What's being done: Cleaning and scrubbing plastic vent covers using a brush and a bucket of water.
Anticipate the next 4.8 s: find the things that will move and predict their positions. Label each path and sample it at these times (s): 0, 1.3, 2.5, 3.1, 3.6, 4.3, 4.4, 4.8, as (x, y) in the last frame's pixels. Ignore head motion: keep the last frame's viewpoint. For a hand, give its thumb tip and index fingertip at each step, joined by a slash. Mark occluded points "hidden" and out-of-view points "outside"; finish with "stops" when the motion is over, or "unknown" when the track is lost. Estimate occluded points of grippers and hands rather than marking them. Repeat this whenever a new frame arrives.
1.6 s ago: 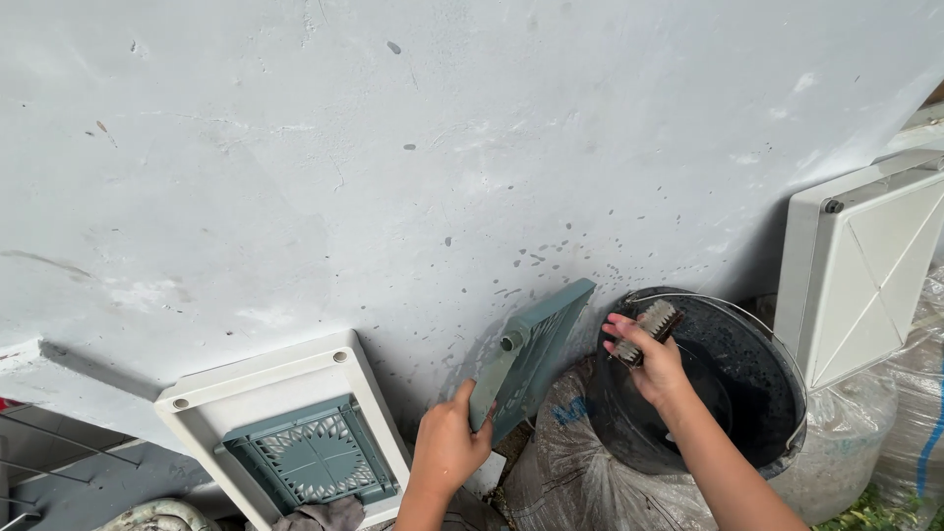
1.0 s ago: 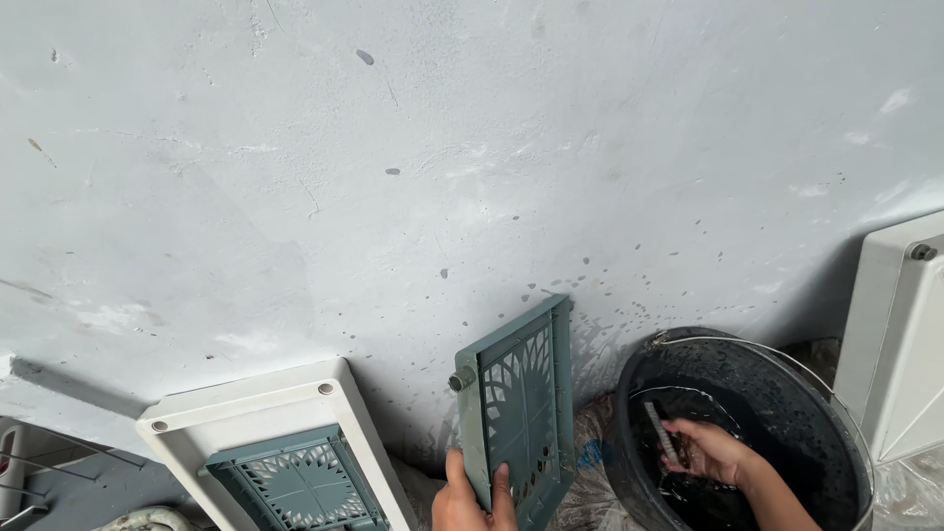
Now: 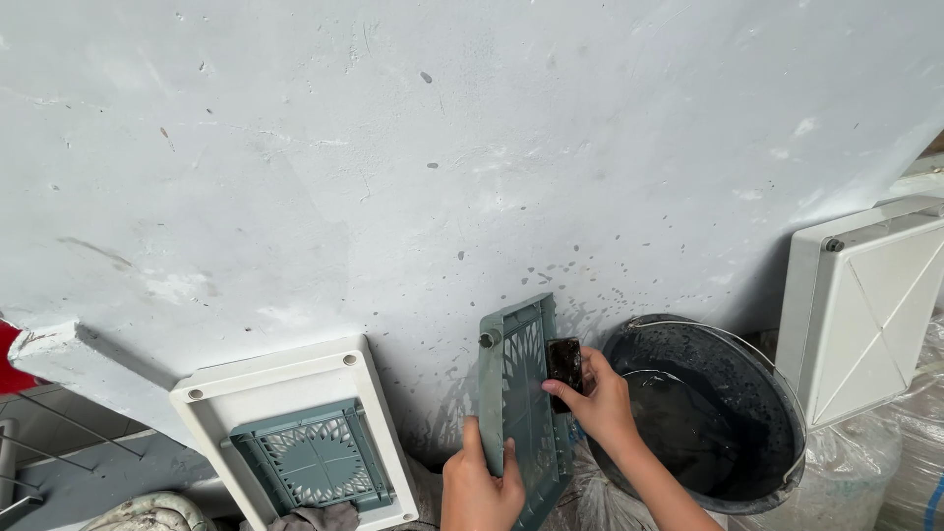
teal plastic vent cover: (525, 410) (495, 434) (500, 387) (506, 365) (527, 368) (467, 355) (471, 357) (517, 392)
dark scrub brush: (563, 372) (555, 434) (553, 456) (536, 493) (561, 456) (596, 410) (606, 399) (644, 361)
left hand: (505, 442)/(479, 419) (477, 452)/(458, 443) (483, 430)/(465, 436) (493, 424)/(472, 431) (509, 431)/(489, 438) (485, 427)/(461, 421) (491, 445)/(468, 430) (465, 469)/(453, 442)
right hand: (546, 386)/(565, 356) (547, 440)/(566, 413) (559, 454)/(559, 431) (545, 497)/(539, 466) (574, 467)/(570, 441) (551, 412)/(568, 399) (562, 408)/(566, 388) (612, 386)/(608, 357)

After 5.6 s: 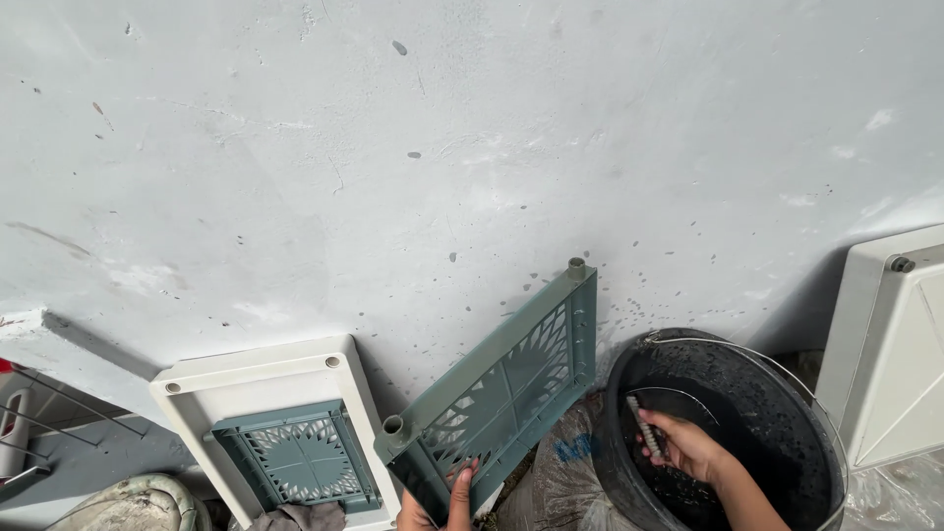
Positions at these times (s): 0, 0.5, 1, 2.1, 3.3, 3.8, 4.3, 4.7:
teal plastic vent cover: (504, 391) (499, 367) (466, 384) (473, 385) (514, 425) (461, 490) outside (479, 502)
dark scrub brush: (646, 428) (558, 423) (559, 406) (513, 491) (603, 466) (594, 501) (582, 506) (581, 499)
left hand: (461, 475)/(438, 451) (483, 451)/(475, 449) (461, 471)/(452, 467) (444, 457)/(446, 467) (415, 504)/(387, 503) outside outside outside
right hand: (643, 413)/(638, 424) (540, 450)/(533, 411) (556, 418)/(554, 389) (497, 523)/(494, 481) (622, 448)/(590, 451) (597, 486)/(597, 481) (573, 499)/(580, 487) (571, 476)/(557, 473)

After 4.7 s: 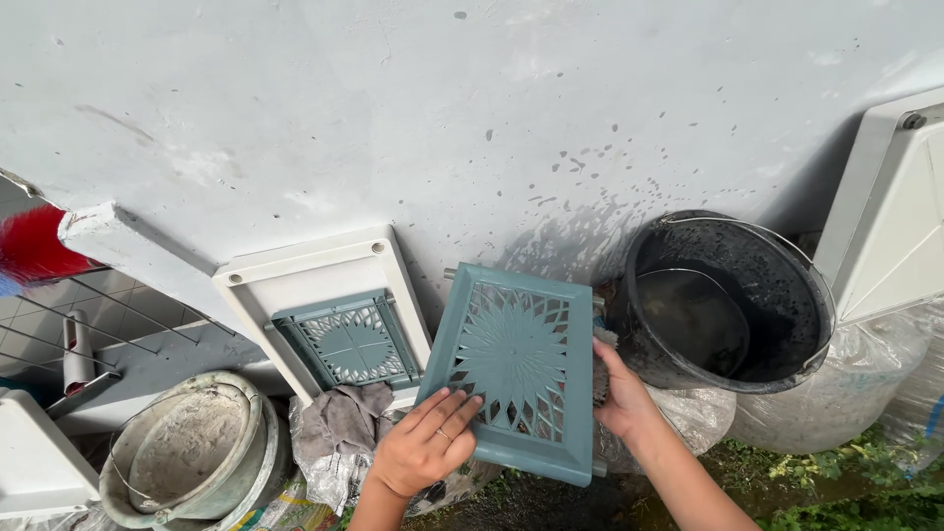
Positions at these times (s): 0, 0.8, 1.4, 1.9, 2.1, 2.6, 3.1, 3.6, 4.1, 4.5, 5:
teal plastic vent cover: (513, 369) (496, 342) (540, 361) (535, 365) (519, 361) (504, 365) (484, 355) (484, 354) (514, 380) (487, 367) (472, 370)
dark scrub brush: (602, 369) (688, 308) (682, 279) (539, 280) (488, 316) (509, 291) (531, 323) (544, 360) (477, 321) (494, 308) (513, 313)
left hand: (465, 431)/(455, 433) (455, 374)/(441, 359) (482, 383)/(476, 376) (493, 373)/(465, 356) (481, 360)/(459, 352) (472, 356)/(454, 350) (454, 350)/(441, 348) (452, 353)/(442, 355) (486, 364)/(469, 355) (476, 383)/(455, 379) (463, 438)/(459, 399)
right hand: (593, 349)/(579, 351) (688, 276)/(679, 290) (692, 266)/(675, 274) (533, 300)/(520, 277) (497, 325)/(480, 301) (502, 305)/(499, 278) (519, 332)/(519, 308) (536, 367)/(537, 343) (478, 340)/(461, 312) (491, 326)/(489, 294) (515, 326)/(500, 300)

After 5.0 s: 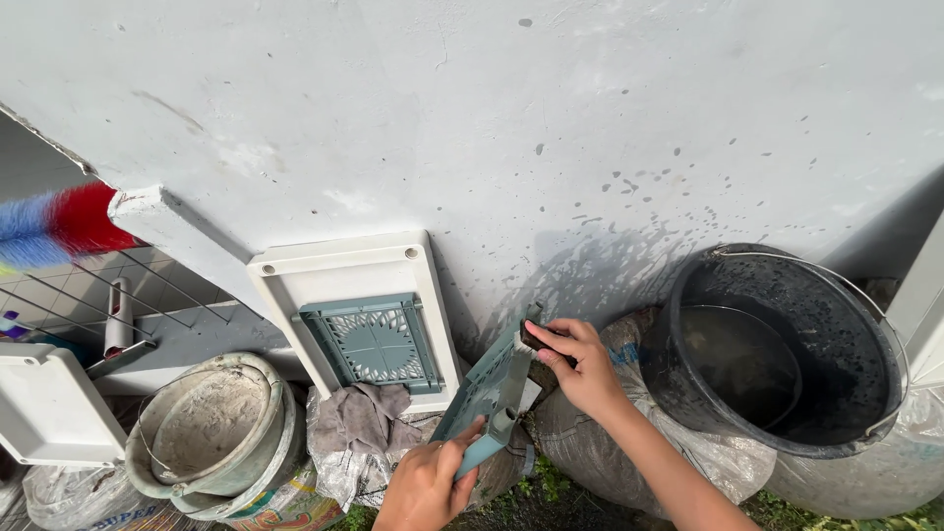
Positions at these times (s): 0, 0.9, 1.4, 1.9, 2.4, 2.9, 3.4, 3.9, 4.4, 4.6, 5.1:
teal plastic vent cover: (490, 395) (502, 381) (515, 363) (541, 356) (575, 367) (561, 373) (544, 354) (495, 384) (563, 391) (588, 415) (571, 342)
dark scrub brush: (540, 339) (525, 398) (720, 310) (694, 367) (639, 296) (623, 296) (537, 360) (634, 319) (612, 329) (593, 362) (723, 331)
left hand: (474, 468)/(473, 426) (481, 428)/(463, 413) (498, 395)/(480, 383) (520, 401)/(508, 382) (546, 420)/(543, 401) (530, 416)/(514, 416) (527, 382)/(514, 365) (421, 409)/(429, 408) (523, 430)/(448, 418) (574, 410)/(552, 324) (536, 392)/(518, 392)
right hand: (540, 353)/(528, 324) (519, 403)/(517, 368) (741, 286)/(748, 277) (693, 349)/(690, 353) (631, 323)/(617, 293) (616, 300)/(615, 276) (542, 381)/(521, 351) (629, 297)/(622, 306) (583, 360)/(586, 317) (587, 397)/(577, 329) (718, 314)/(712, 322)

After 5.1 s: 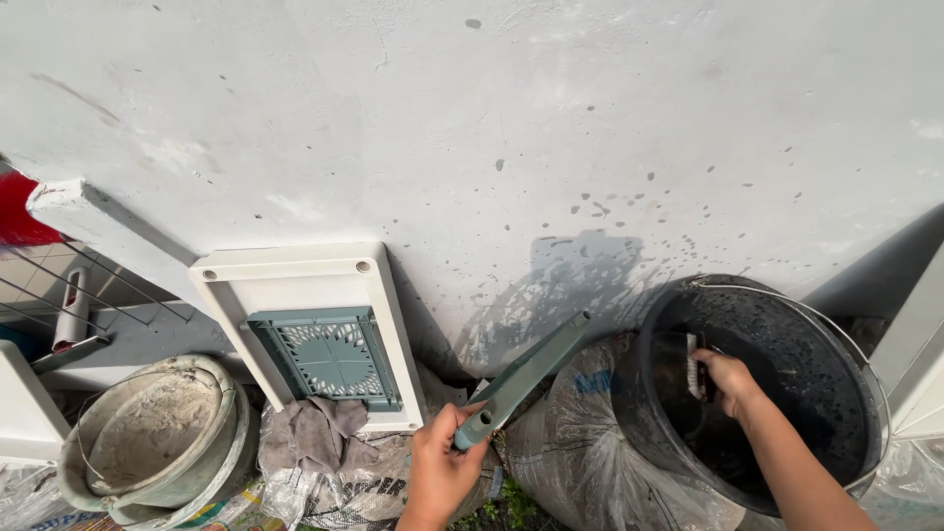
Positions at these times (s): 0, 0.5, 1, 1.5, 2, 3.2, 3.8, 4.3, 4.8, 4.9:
teal plastic vent cover: (524, 379) (542, 353) (551, 370) (527, 393) (473, 408) (474, 427) (400, 479) (423, 412) (485, 413) (510, 396)
dark scrub brush: (696, 367) (662, 327) (522, 352) (526, 356) (542, 351) (588, 439) hidden hidden hidden hidden
grey cloth rag: (314, 434) (314, 434) (314, 434) (314, 434) (314, 434) (314, 434) (314, 434) (332, 422) (319, 460) (338, 466)
left hand: (483, 431)/(463, 431) (512, 397)/(493, 404) (520, 387)/(497, 396) (499, 385)/(478, 391) (449, 446)/(439, 432) (440, 458)/(422, 462) (364, 480)/(347, 467) (371, 451)/(356, 431) (331, 466)/(304, 482) (345, 472)/(315, 483)
right hand: (691, 349)/(686, 356) (667, 334)/(674, 289) (517, 373)/(505, 338) (516, 379)/(508, 348) (535, 362)/(533, 332) (577, 448)/(603, 405) (422, 445)/(406, 423) (445, 408)/(431, 380) (541, 421)/(550, 400) (573, 425)/(590, 409)

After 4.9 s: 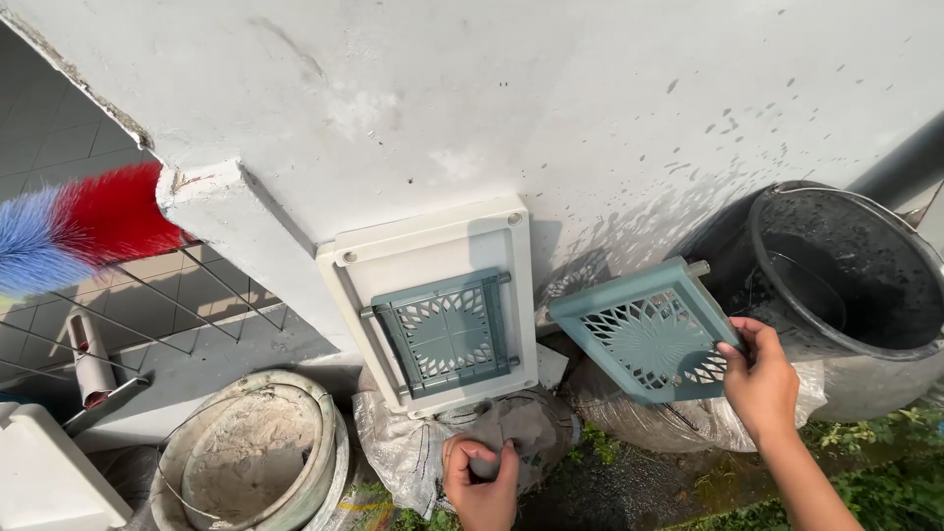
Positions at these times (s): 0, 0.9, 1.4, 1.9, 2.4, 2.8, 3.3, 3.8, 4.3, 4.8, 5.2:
teal plastic vent cover: (646, 336) outside outside outside stops
grey cloth rag: (504, 438) outside outside outside outside (772, 309) (780, 311) (773, 331) (875, 289) (903, 297) (868, 291)
left hand: (507, 444)/(486, 461) (932, 431)/(906, 427) outside outside outside (808, 312)/(785, 296) (778, 312)/(760, 307) (770, 307)/(737, 306) (814, 245)/(846, 272) (919, 291)/(912, 303) (878, 307)/(871, 304)
right hand: (722, 347)/(735, 328) outside outside outside outside (788, 351)/(751, 313) (778, 302)/(782, 308) (766, 345)/(755, 330) (921, 291)/(937, 285) (920, 241)/(845, 234) (827, 246)/(840, 256)

